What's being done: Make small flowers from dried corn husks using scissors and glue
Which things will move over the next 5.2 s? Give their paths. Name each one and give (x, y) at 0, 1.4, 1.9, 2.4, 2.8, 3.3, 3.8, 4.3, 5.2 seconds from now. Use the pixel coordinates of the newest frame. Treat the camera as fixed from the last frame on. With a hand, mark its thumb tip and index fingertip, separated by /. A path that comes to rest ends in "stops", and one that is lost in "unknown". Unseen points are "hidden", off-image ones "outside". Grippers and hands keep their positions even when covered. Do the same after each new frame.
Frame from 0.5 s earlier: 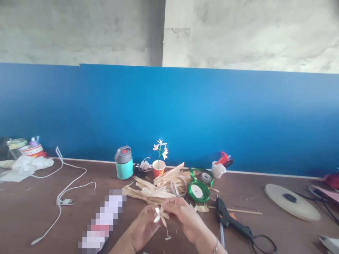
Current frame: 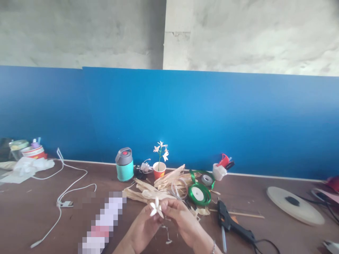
small corn husk flower: (157, 208) (164, 201) (163, 202) (161, 204) (163, 195) (169, 193) (167, 190) (161, 177) (153, 173)
black-handled scissors: hidden hidden hidden hidden hidden (182, 215) (182, 215) (180, 208) (181, 201)
left hand: (156, 207)/(157, 208) (162, 203)/(165, 205) (163, 207)/(163, 206) (159, 206)/(161, 207) (155, 204)/(157, 199) (158, 200)/(159, 200) (168, 192)/(168, 192) (166, 180)/(163, 180) (155, 175)/(155, 177)
right hand: (162, 203)/(162, 212) (168, 202)/(168, 203) (167, 203)/(167, 202) (165, 204)/(167, 205) (169, 196)/(170, 198) (175, 193)/(175, 192) (176, 188)/(173, 190) (183, 203)/(178, 204) (189, 210)/(184, 203)

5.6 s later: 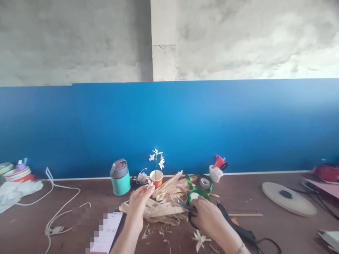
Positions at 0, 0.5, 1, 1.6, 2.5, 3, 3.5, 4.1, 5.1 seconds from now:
small corn husk flower: (150, 184) (156, 189) (159, 192) (159, 192) (162, 193) (164, 195) (168, 197) (173, 202) (173, 197)
black-handled scissors: (188, 210) (179, 213) (180, 212) (179, 216) (168, 242) stops
left hand: (155, 186)/(154, 187) (160, 190)/(159, 194) (162, 194)/(161, 197) (162, 194)/(160, 198) (163, 194)/(162, 197) (161, 196)/(163, 199) (165, 198)/(167, 203) (173, 204)/(174, 207) (170, 200)/(171, 198)
right hand: (196, 216)/(191, 211) (189, 220)/(177, 215) (189, 221)/(178, 214) (189, 223)/(180, 220) outside/(165, 231) unknown

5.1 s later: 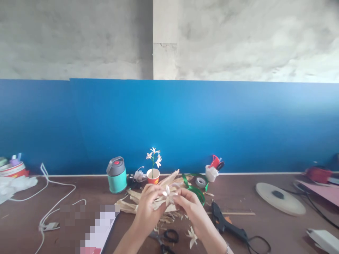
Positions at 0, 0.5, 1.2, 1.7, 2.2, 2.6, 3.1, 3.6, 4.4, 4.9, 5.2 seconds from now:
small corn husk flower: (168, 195) (176, 186) (164, 193) (163, 192) (163, 192) (168, 196) (172, 203) hidden hidden hidden hidden
left hand: (166, 198)/(167, 196) (156, 192)/(161, 192) (161, 195)/(164, 197) (162, 195)/(163, 198) (161, 194)/(163, 196) (166, 198)/(168, 201) (169, 203)/(171, 208) (158, 197)/(162, 198) (154, 193)/(156, 192) (152, 190)/(156, 190) (152, 192)/(153, 192)
right hand: (173, 195)/(178, 203) (178, 189)/(181, 192) (171, 195)/(174, 204) (171, 195)/(174, 205) (170, 193)/(174, 204) (174, 194)/(179, 200) (176, 200)/(178, 203) (198, 206)/(193, 208) (210, 225)/(203, 216) unknown

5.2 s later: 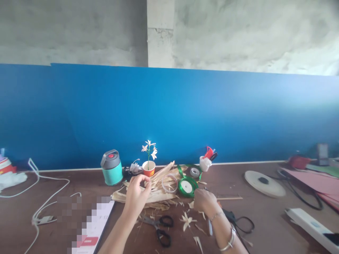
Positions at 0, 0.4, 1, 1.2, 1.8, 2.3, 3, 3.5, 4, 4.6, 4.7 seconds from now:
small corn husk flower: (187, 222) (187, 222) (185, 213) (189, 212) stops
black-handled scissors: (158, 226) (158, 226) (158, 226) (158, 226) (157, 225) (160, 222) (175, 181) (175, 182) (152, 199) stops
broad dried corn husk piece: hidden hidden hidden hidden (141, 183) (137, 171) (157, 181) (151, 174) (133, 166) (136, 168) (136, 168)
left hand: (147, 183)/(149, 183) (147, 181)/(150, 181) (140, 178)/(145, 184) (139, 178)/(141, 183) (135, 182)/(139, 184) (132, 171)/(133, 171) (149, 187)/(151, 182) (156, 180)/(158, 186) (139, 173)/(141, 175) (142, 174)/(144, 175) (142, 174)/(143, 175)

